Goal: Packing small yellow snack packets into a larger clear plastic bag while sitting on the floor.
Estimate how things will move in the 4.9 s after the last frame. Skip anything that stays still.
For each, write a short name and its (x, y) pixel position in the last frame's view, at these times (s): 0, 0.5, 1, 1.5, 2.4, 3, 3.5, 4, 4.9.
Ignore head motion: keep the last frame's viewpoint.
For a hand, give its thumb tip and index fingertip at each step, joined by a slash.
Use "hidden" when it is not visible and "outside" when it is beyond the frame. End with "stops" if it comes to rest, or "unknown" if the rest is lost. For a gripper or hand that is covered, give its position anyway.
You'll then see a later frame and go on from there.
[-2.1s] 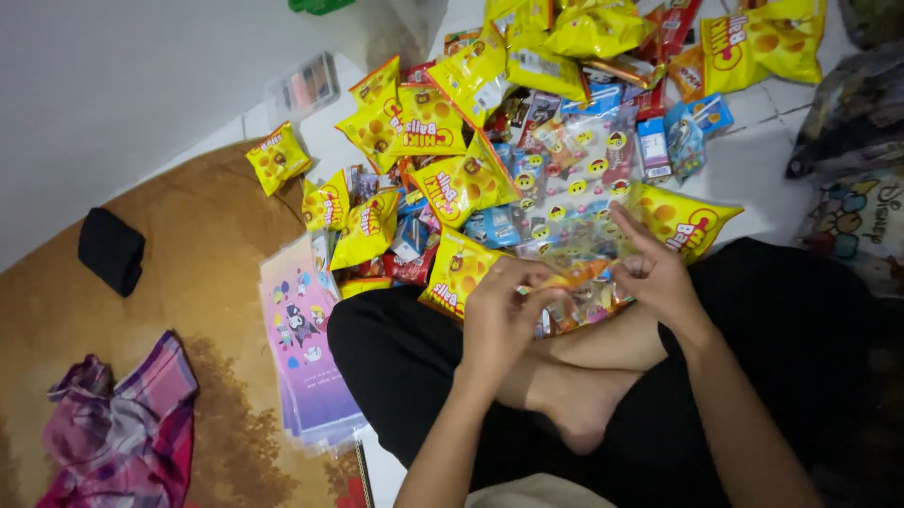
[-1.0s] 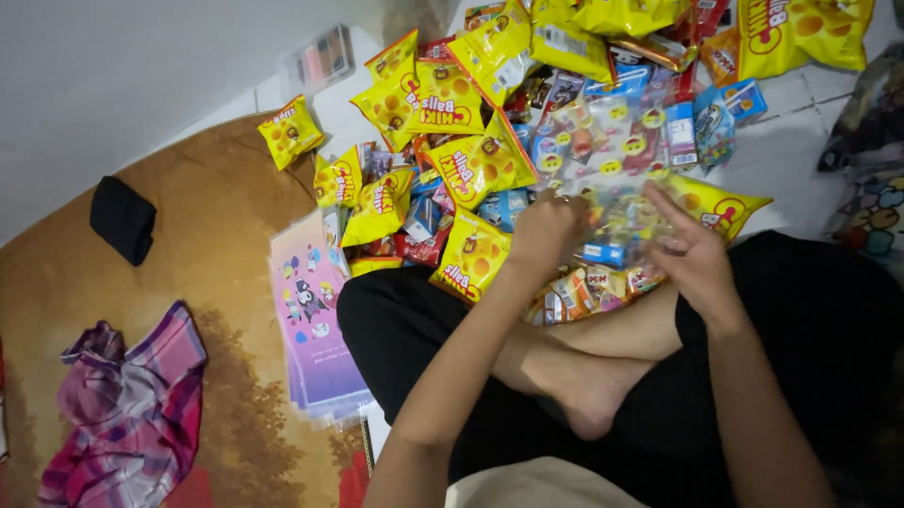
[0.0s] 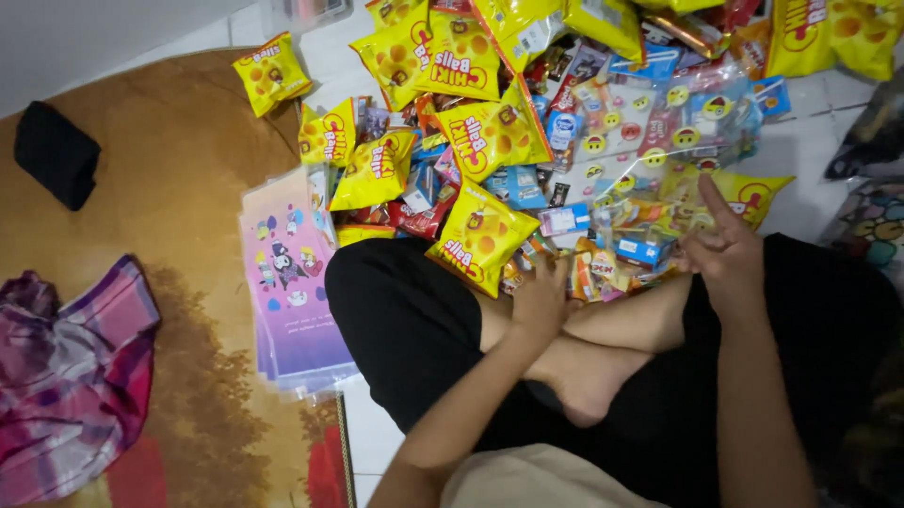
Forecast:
clear smiley-print plastic bag: (657, 162) (665, 159) (672, 147) (680, 161) (651, 154) (655, 151) (677, 161) (683, 151) (668, 175)
yellow Chiki Balls packet: (483, 236) (483, 236) (483, 236) (483, 236) (461, 178) (559, 168) stops
small orange and white snack packet: (534, 257) (540, 258) (656, 235) (658, 216) hidden hidden hidden hidden hidden
red and purple snack packets: hidden hidden hidden hidden hidden (424, 196) (603, 219) (660, 218) (654, 231)
left hand: (575, 301)/(560, 260) (553, 265)/(534, 249) (677, 248)/(668, 225) (592, 221)/(588, 207) (483, 219)/(433, 182) (437, 215)/(433, 201) (610, 230)/(590, 212) (645, 234)/(653, 232) (526, 238)/(520, 215)
right hand: (687, 242)/(707, 180) (690, 247)/(708, 183) (697, 247)/(709, 183) (705, 246)/(717, 179) (699, 255)/(703, 187) stops

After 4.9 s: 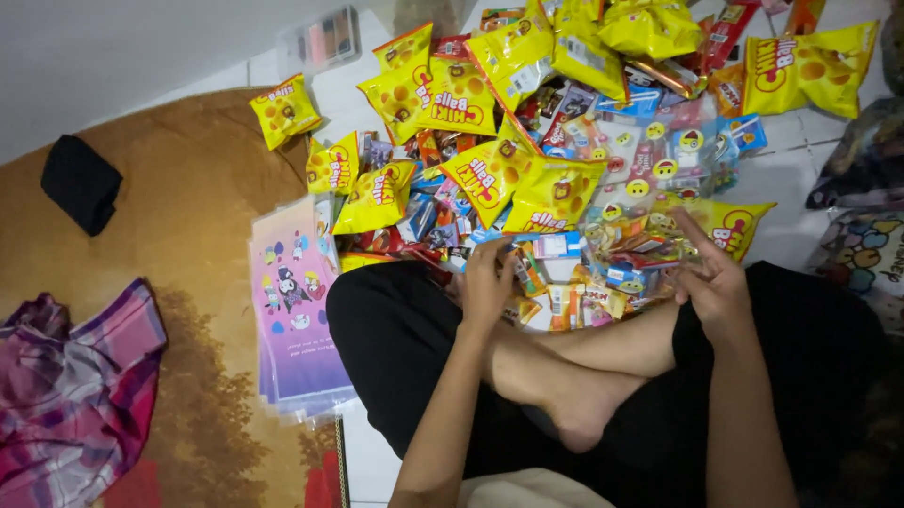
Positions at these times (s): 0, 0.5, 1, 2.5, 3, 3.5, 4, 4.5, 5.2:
clear smiley-print plastic bag: (650, 198) (649, 196) (648, 182) (655, 180) (654, 185) (658, 179) stops
yellow Chiki Balls packet: (554, 195) (554, 195) (565, 186) (647, 236) (681, 239) (687, 235) (683, 235) (675, 240) (675, 241)
left hand: (519, 257)/(513, 235) (537, 271)/(514, 235) (566, 203)/(514, 170) (621, 243)/(612, 221) (506, 237)/(513, 221) (465, 253)/(464, 236) (553, 252)/(544, 245) (571, 233)/(570, 222) (528, 235)/(539, 217)
right hand: (680, 275)/(678, 212) (680, 284)/(678, 216) (677, 279)/(677, 217) (657, 275)/(682, 244) (665, 252)/(693, 240) (665, 254)/(688, 243) (665, 253)/(686, 248) (666, 255)/(682, 258) (663, 253)/(685, 249)

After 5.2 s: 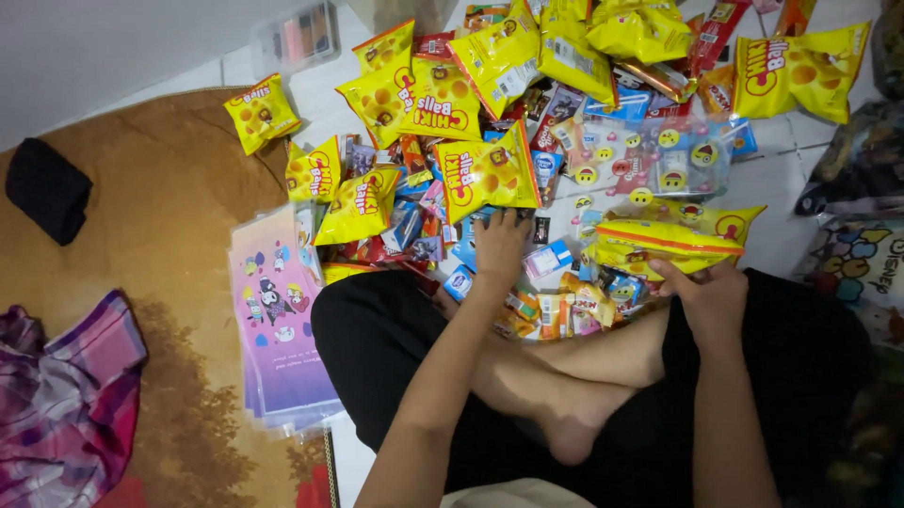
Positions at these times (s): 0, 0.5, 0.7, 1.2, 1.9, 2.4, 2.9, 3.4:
clear smiley-print plastic bag: (650, 181) (650, 186) (655, 185) (646, 190) (646, 193) (659, 206) (645, 259) (627, 227)
yellow Chiki Balls packet: (664, 247) (664, 250) (666, 251) (663, 250) (644, 252) (651, 249) (648, 247) (618, 253)
left hand: (516, 241)/(527, 222) (518, 237)/(528, 226) (521, 238)/(525, 231) (528, 238)/(516, 235) (587, 260)/(580, 252) (577, 247)/(585, 235) (526, 180)/(533, 193) (505, 180)/(505, 174)
right hand: (653, 263)/(674, 259) (654, 266)/(670, 268) (656, 266)/(671, 268) (651, 264)/(668, 266) (659, 275)/(665, 256) (681, 289)/(683, 234) (819, 239)/(804, 113) (646, 279)/(768, 153)

